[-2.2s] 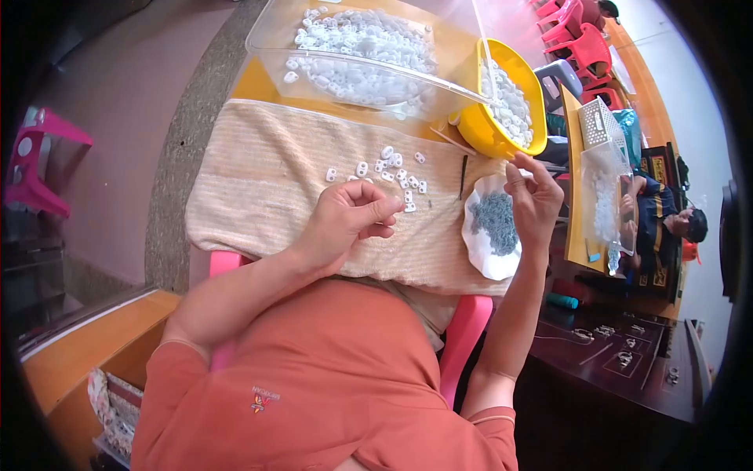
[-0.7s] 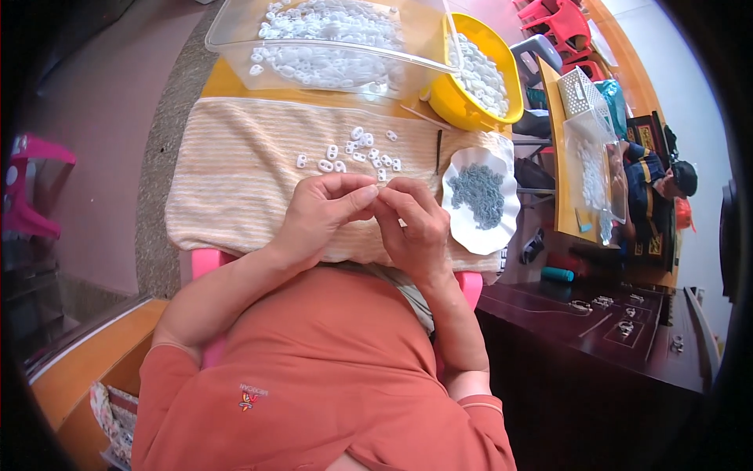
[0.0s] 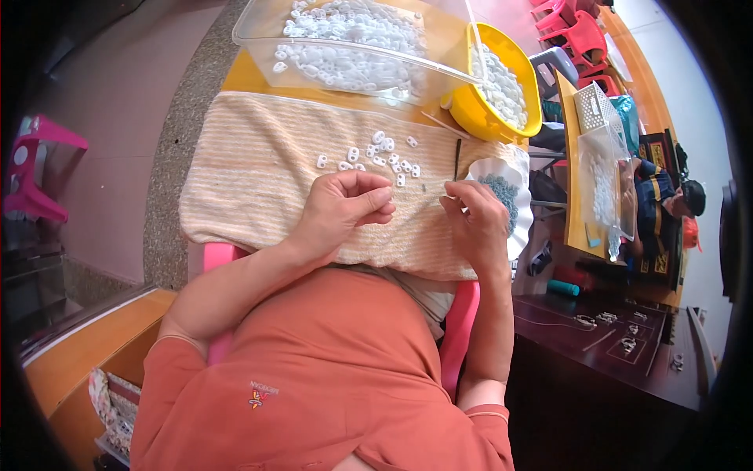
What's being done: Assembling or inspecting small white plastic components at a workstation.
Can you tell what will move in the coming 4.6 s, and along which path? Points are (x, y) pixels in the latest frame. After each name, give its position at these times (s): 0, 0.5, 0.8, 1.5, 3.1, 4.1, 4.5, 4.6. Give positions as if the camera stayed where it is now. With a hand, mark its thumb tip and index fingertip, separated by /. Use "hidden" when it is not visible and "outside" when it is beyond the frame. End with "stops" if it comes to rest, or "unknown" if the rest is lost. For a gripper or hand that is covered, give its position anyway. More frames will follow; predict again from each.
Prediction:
tiny metal spring: (424, 186) (420, 184) (424, 178) (407, 206) hidden hidden hidden hidden
left hand: (384, 192)/(389, 187) (386, 193)/(389, 190) (389, 197)/(393, 193) (398, 209)/(400, 206) (397, 210)/(394, 208) (394, 212)/(389, 206) (392, 205)/(386, 203) (392, 205)/(386, 203)
right hand: (453, 200)/(454, 187) (430, 190)/(431, 181) (435, 189)/(432, 181) (411, 212)/(410, 204) (405, 215)/(402, 209) (406, 216)/(405, 213) (429, 200)/(431, 195) (437, 194)/(437, 190)

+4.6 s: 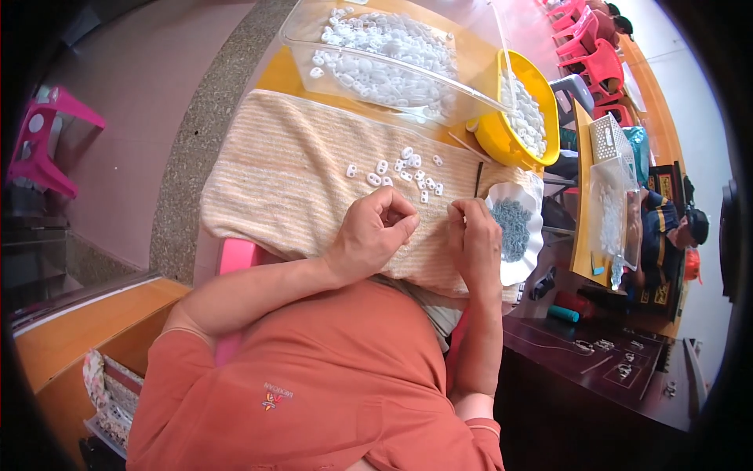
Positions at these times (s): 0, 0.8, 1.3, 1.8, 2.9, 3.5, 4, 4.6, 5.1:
left hand: (416, 220)/(410, 217) (421, 225)/(418, 223) (421, 223)/(425, 217) unknown
right hand: (458, 213)/(458, 209) (430, 233)/(430, 225) (435, 227)/(431, 223) (436, 227)/(432, 223) (431, 229)/(426, 226) (431, 231)/(428, 227) (435, 231)/(433, 228) (434, 231)/(432, 229) (449, 210)/(446, 208)

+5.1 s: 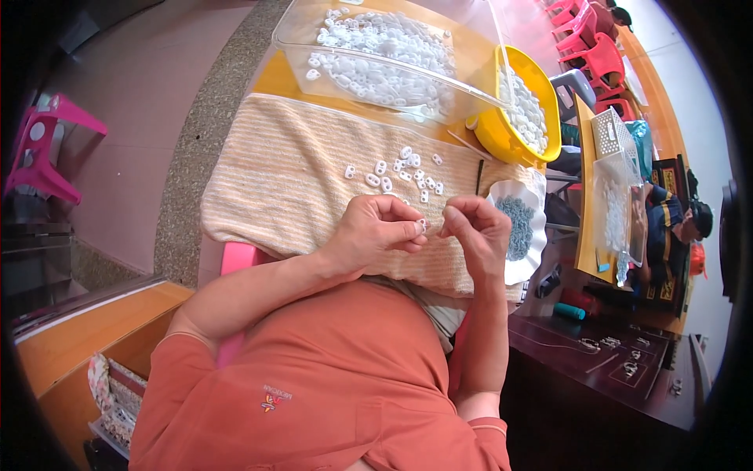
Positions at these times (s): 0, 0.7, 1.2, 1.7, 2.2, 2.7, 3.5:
white oval plastic cover: (414, 159) (430, 165) (433, 187) (436, 210) stops
right hand: (449, 209)/(446, 208) (419, 166)/(424, 156) (430, 175)/(434, 159) (436, 219)/(438, 198) (432, 224)/(432, 202) (437, 218)/(434, 205) (433, 221)/(431, 201)

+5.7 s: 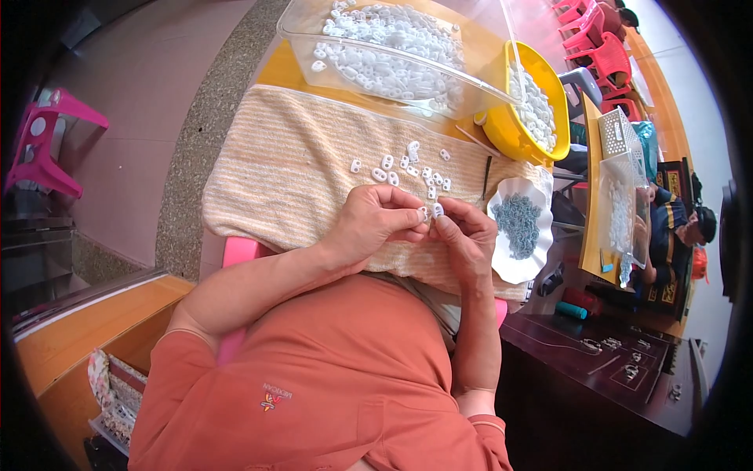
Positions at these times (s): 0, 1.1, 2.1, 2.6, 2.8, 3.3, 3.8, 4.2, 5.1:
white plastic base piece: hidden (425, 216) (432, 223) (435, 231) (437, 234) (445, 223) hidden hidden hidden
white oval plastic cover: (438, 211) (433, 218) (438, 221) (438, 230) (439, 233) (447, 221) hidden hidden hidden
right hand: (440, 218)/(438, 199) (434, 229)/(434, 208) (441, 230)/(435, 211) (437, 242)/(434, 219) (436, 246)/(435, 225) (445, 224)/(449, 214) (527, 165)/(532, 150) (458, 208)/(457, 197) (459, 214)/(462, 208)

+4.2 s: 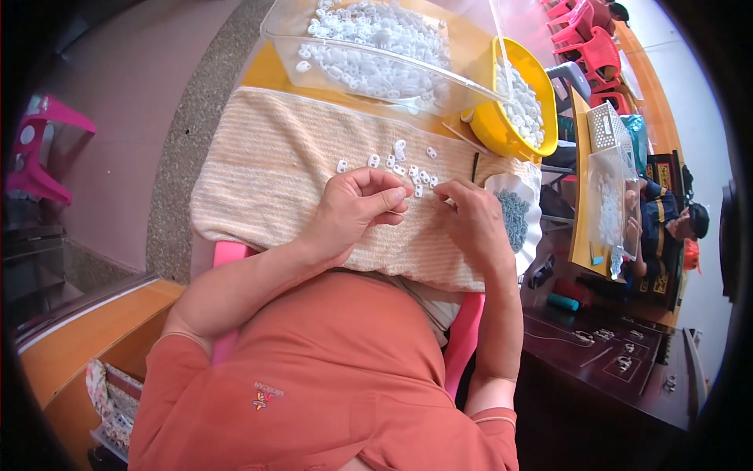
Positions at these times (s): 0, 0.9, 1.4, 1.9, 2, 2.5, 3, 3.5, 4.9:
white plastic base piece: (398, 198) (398, 198) hidden hidden hidden (422, 220) (420, 216) stops
left hand: (401, 192)/(402, 189) (393, 195)/(395, 188) (391, 203)/(393, 199) (410, 217)/(418, 207) (412, 218)/(421, 206) (417, 225)/(419, 218) (414, 220)/(417, 213) stops
right hand: (446, 205)/(444, 195) (447, 212)/(450, 206) (439, 218)/(442, 213) (441, 215)/(440, 211) (441, 216)/(439, 211) (429, 222)/(426, 217) (426, 221)/(424, 221) (426, 221)/(423, 221) (428, 218)/(424, 215)

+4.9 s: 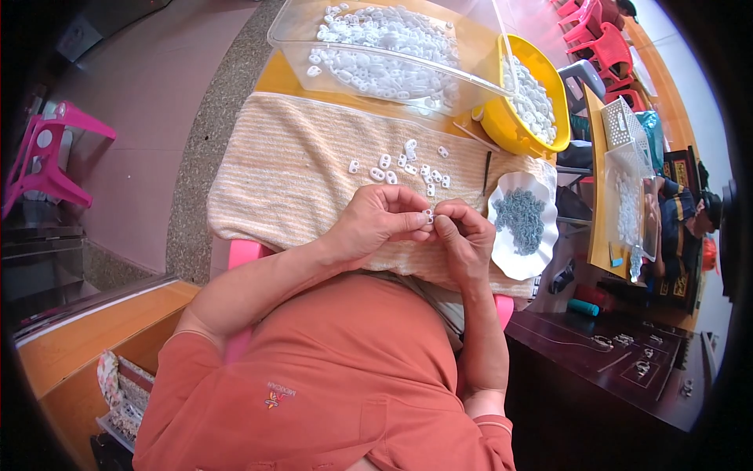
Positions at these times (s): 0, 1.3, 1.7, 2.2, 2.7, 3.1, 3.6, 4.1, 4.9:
small white plastic piece: hidden hidden hidden hidden hidden hidden hidden (523, 116) (412, 144)

